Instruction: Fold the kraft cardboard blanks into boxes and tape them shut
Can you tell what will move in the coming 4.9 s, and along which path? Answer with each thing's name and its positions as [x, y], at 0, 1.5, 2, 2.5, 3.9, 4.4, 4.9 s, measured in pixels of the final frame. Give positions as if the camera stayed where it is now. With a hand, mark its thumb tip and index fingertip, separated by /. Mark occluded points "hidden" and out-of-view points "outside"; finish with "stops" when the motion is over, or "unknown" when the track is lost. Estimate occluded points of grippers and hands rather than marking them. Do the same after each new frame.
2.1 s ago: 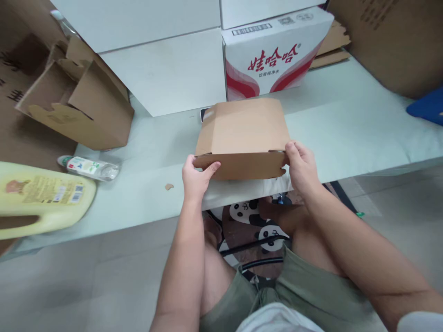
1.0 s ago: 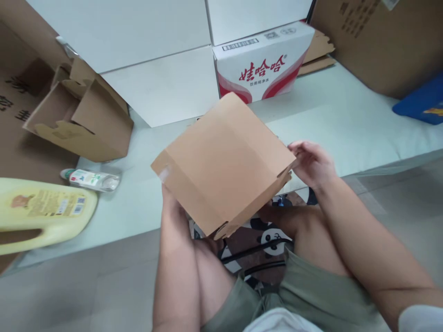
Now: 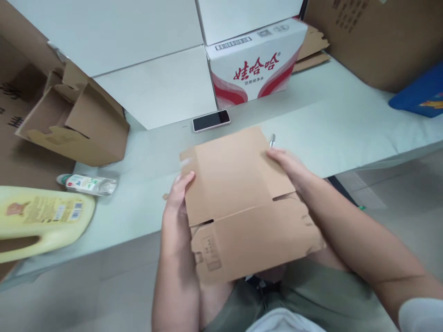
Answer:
kraft cardboard box: [244, 205] [335, 105] [311, 44] stops
kraft cardboard box: [76, 125] [76, 125] [76, 125] [76, 125] [230, 164] [230, 162] [231, 160]
white utility knife: [272, 141] [272, 141] [272, 141] [229, 151] [265, 157] [279, 177] [282, 170]
left hand: [184, 164]/[191, 166] [172, 164]/[181, 161] [163, 165]/[174, 166] [145, 180]/[154, 180] [131, 181]/[137, 174] [174, 164]/[176, 150] [195, 167]/[184, 146]
right hand: [264, 149]/[259, 155] [354, 143]/[358, 147] [323, 87]/[328, 89] [234, 158]/[233, 149] [250, 149]/[253, 148] [272, 182]/[264, 151] [271, 170]/[260, 155]

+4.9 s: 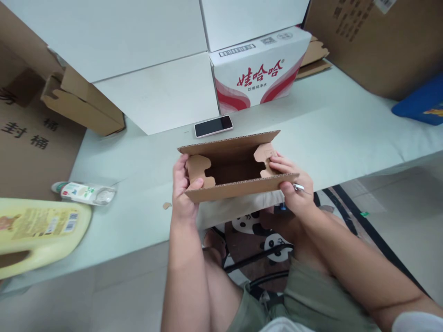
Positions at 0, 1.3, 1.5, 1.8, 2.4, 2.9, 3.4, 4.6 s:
kraft cardboard box: [235, 169] [229, 162] [242, 159] [236, 147] [254, 166] [253, 168] [257, 165] [257, 164]
white utility knife: [297, 186] [306, 179] [309, 199] [331, 205] [323, 211] [319, 174] [376, 170] [366, 207]
left hand: [200, 178]/[188, 156] [182, 182]/[182, 174] [207, 177]/[218, 177] [211, 174]/[224, 173] [238, 181]/[230, 165] [248, 187]/[257, 172] [257, 189]/[261, 168] [258, 189]/[255, 167]
right hand: [281, 183]/[267, 165] [286, 171]/[276, 149] [298, 184]/[285, 151] [310, 194]/[287, 170] [290, 205]/[271, 195] [327, 153]/[311, 165] [334, 162]/[338, 141] [348, 189]/[318, 174]

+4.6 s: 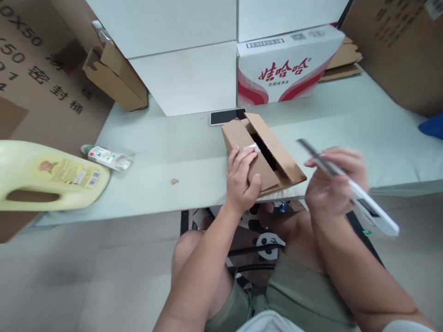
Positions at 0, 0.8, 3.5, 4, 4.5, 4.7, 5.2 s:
kraft cardboard box: [263, 155] [234, 152] [269, 241] [251, 193] [249, 191] [252, 191] [242, 159]
white utility knife: [350, 187] [309, 140] stops
right hand: [341, 178]/[317, 164] [272, 184]/[264, 160] [303, 170]/[294, 162] [281, 171]/[276, 168] [288, 165]/[284, 175] [296, 163]/[287, 170] [300, 152]/[296, 154]

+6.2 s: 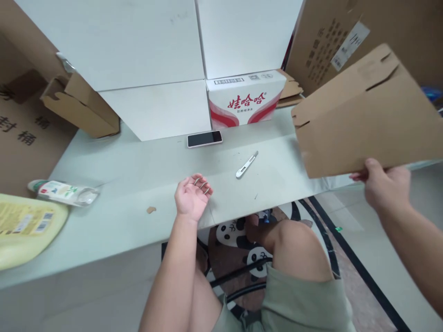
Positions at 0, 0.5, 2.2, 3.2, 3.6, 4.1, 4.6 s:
kraft cardboard box: [367, 115] [294, 90] stops
kraft cardboard box: [82, 109] [82, 109] [40, 117] [196, 158] [235, 148] [226, 167] [220, 169]
white utility knife: [246, 165] [246, 165] [74, 121] [257, 186] [268, 185] [267, 181] [272, 164]
left hand: [189, 177]/[198, 177] [189, 175]/[197, 174] [92, 203]/[102, 200] [166, 186]/[168, 171] [181, 187]/[186, 179] [187, 191]/[178, 180] [190, 188]/[176, 170]
right hand: [357, 153]/[361, 162] [271, 160]/[268, 152] [61, 123]/[74, 121] [240, 185]/[244, 157] [248, 183]/[248, 164] [252, 175]/[253, 159] [250, 173]/[244, 157]

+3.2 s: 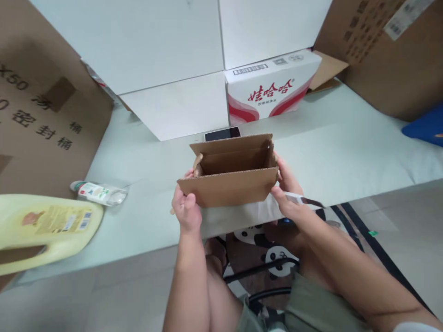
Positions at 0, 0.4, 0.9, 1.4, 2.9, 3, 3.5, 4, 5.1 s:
kraft cardboard box: [232, 172] [275, 166] [266, 183] [257, 183] [317, 179] [322, 181] [256, 209] [247, 218] [242, 218]
white utility knife: [298, 198] [314, 199] [307, 190] [313, 170] [328, 193] [324, 195] [315, 165] [315, 168] [257, 210]
left hand: [191, 193]/[190, 175] [206, 193]/[209, 183] [212, 198]/[202, 186] [216, 194]/[200, 174] unknown
right hand: [270, 192]/[275, 160] [281, 191]/[282, 169] [284, 181]/[285, 162] [281, 177]/[273, 159] [291, 198]/[270, 190] [289, 203]/[268, 198] [302, 159]/[297, 165] [318, 183]/[303, 152] [252, 207]/[241, 195]

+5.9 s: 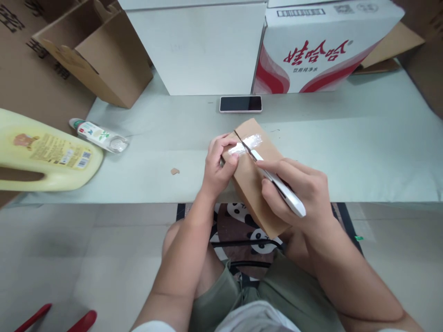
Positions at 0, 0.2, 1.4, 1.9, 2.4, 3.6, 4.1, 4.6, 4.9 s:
kraft cardboard box: [258, 177] [258, 177] [264, 178] [256, 163] [250, 152] [255, 150] [237, 157] [257, 182] [264, 175]
white utility knife: [277, 183] [281, 183] [361, 172] [302, 146] [339, 131] stops
left hand: [239, 156]/[237, 146] [239, 155]/[237, 145] [230, 152]/[228, 142] unknown
right hand: [268, 180]/[255, 171] [269, 179]/[257, 172] [367, 173]/[353, 156] [287, 160]/[288, 148] [280, 173]/[275, 153] [319, 155]/[307, 150] [327, 147]/[315, 149] [302, 157]/[292, 163] [303, 148]/[299, 153]

